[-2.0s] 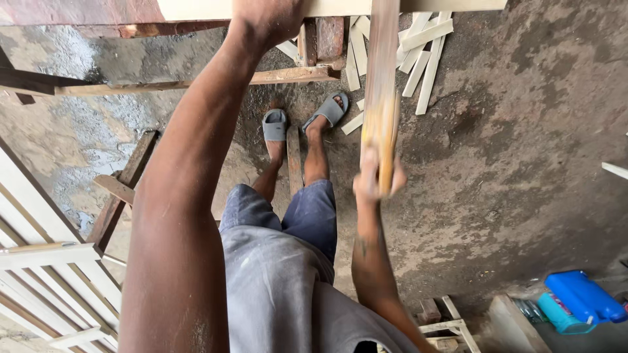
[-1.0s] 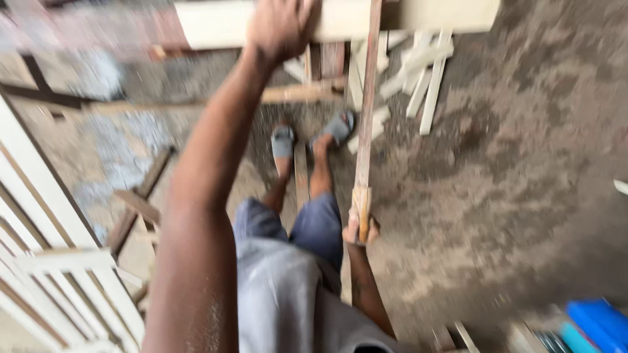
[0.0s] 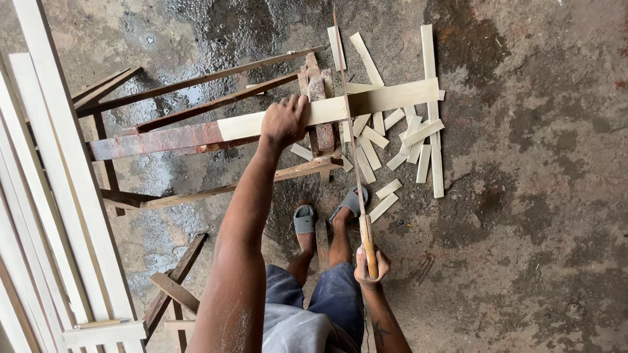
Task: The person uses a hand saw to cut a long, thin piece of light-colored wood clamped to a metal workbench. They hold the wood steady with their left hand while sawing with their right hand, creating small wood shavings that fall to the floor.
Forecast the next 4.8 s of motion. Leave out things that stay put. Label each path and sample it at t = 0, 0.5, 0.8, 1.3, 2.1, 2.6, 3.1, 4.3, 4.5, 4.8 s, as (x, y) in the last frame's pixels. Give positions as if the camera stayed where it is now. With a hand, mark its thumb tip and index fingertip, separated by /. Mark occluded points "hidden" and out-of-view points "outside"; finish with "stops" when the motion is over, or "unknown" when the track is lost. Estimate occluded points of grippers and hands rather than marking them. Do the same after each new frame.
hand saw with yellow wooden handle: (357, 167) (357, 165) (357, 165) (365, 167) (371, 188) (379, 197) (380, 209) (373, 177) (374, 183) (360, 190)
left hand: (302, 120)/(300, 97) (303, 122)/(301, 96) (305, 122)/(302, 95) (303, 120)/(304, 92) (311, 117)/(310, 95) (310, 122)/(313, 98) (311, 121)/(314, 104) (303, 123)/(304, 107) (305, 128)/(303, 124) (320, 100)/(308, 111)
right hand: (362, 248)/(365, 245) (360, 246)/(363, 242) (360, 246)/(363, 242) (379, 249)/(380, 257) (400, 270)/(401, 246) (411, 298)/(410, 273) (413, 307)/(412, 283) (391, 265)/(393, 244) (393, 257)/(394, 236) (378, 264)/(381, 240)

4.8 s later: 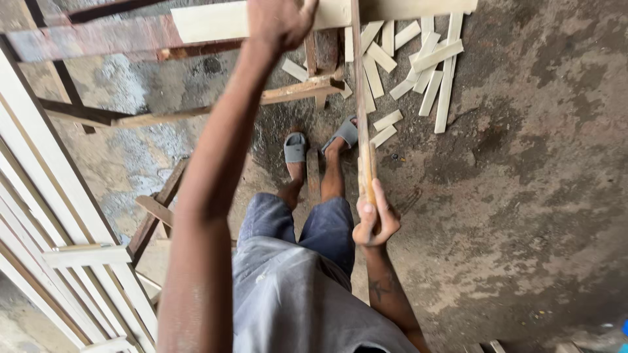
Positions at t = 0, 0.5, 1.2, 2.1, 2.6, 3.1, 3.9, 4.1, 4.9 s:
hand saw with yellow wooden handle: (362, 118) (358, 108) (362, 114) (364, 61) (354, 44) (361, 40) (354, 52) (352, 58) (361, 64)
light-colored wooden plank: (328, 13) (332, 13) (332, 13) outside outside (331, 3) (327, 5) (328, 7) (334, 7)
left hand: outside/(304, 7) outside outside outside (321, 28)/outside (310, 11)/outside (309, 17)/outside (302, 12)/outside (313, 7)/outside
right hand: (373, 202)/(379, 177) (366, 200)/(366, 191) (371, 203)/(381, 196) (372, 161)/(377, 156) (365, 157)/(364, 162) (371, 158)/(368, 160) (363, 166)/(370, 161) (360, 180)/(355, 180) (364, 180)/(375, 173)

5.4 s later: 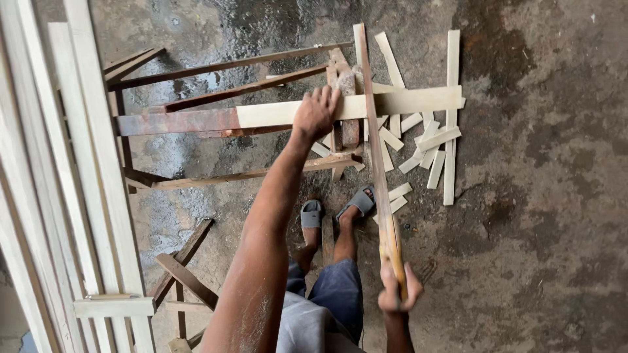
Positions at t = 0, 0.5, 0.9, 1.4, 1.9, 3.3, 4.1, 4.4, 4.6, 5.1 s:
hand saw with yellow wooden handle: (381, 176) (383, 202) (383, 198) (381, 195) (381, 187) (378, 164) (376, 174) (379, 155) (378, 173) (381, 156)
right hand: (391, 268)/(404, 262) (391, 297)/(395, 287) (387, 294)/(394, 284) (386, 276)/(402, 272) (381, 255)/(394, 254) (375, 234)/(393, 226) (372, 260)/(381, 249) (375, 218)/(377, 211) (376, 247)/(389, 238) (387, 226)/(395, 222)

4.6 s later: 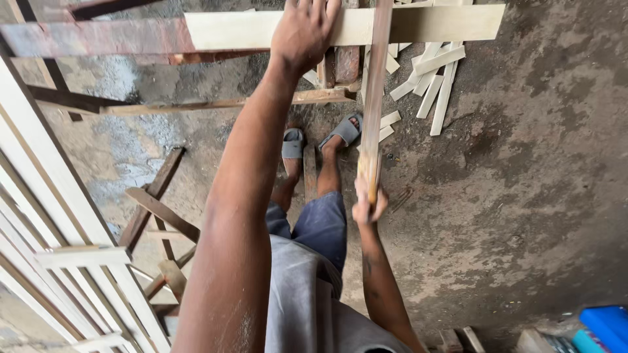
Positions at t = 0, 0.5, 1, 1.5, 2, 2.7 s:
hand saw with yellow wooden handle: (373, 108) (380, 88) (385, 80) (386, 89) (383, 113) (377, 106)
right hand: (364, 193)/(379, 184) (379, 172)/(388, 167) (379, 154)/(392, 149) (383, 171)/(388, 166) (385, 196)/(382, 193) (376, 179)/(380, 174)

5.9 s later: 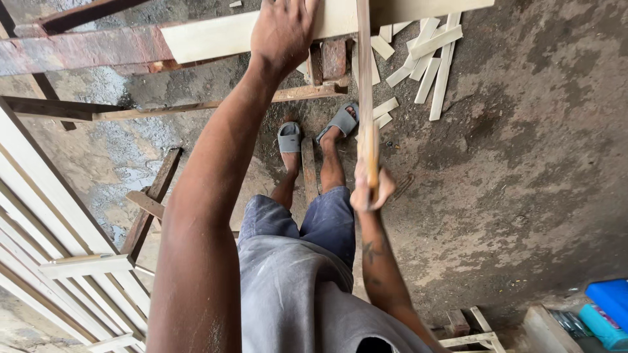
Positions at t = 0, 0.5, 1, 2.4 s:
hand saw with yellow wooden handle: (367, 103) (373, 95) (376, 106) (379, 111)
right hand: (365, 177)/(379, 170) (375, 157)/(379, 150) (381, 188)/(380, 179) (387, 211)/(395, 203)

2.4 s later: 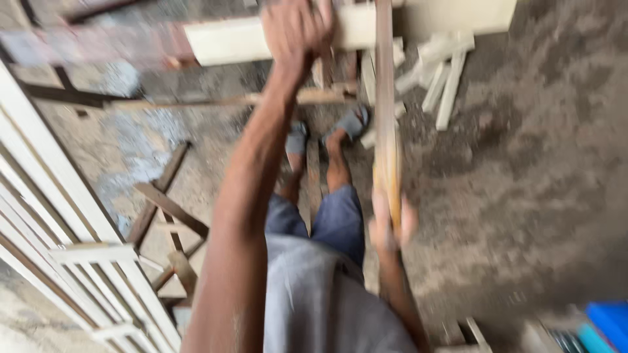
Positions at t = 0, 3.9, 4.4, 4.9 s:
hand saw with yellow wooden handle: (387, 118) (392, 156) (368, 161) (403, 148)
right hand: (388, 216)/(396, 209) (393, 273)/(400, 271) (367, 230)/(369, 227) (421, 236)/(417, 223)

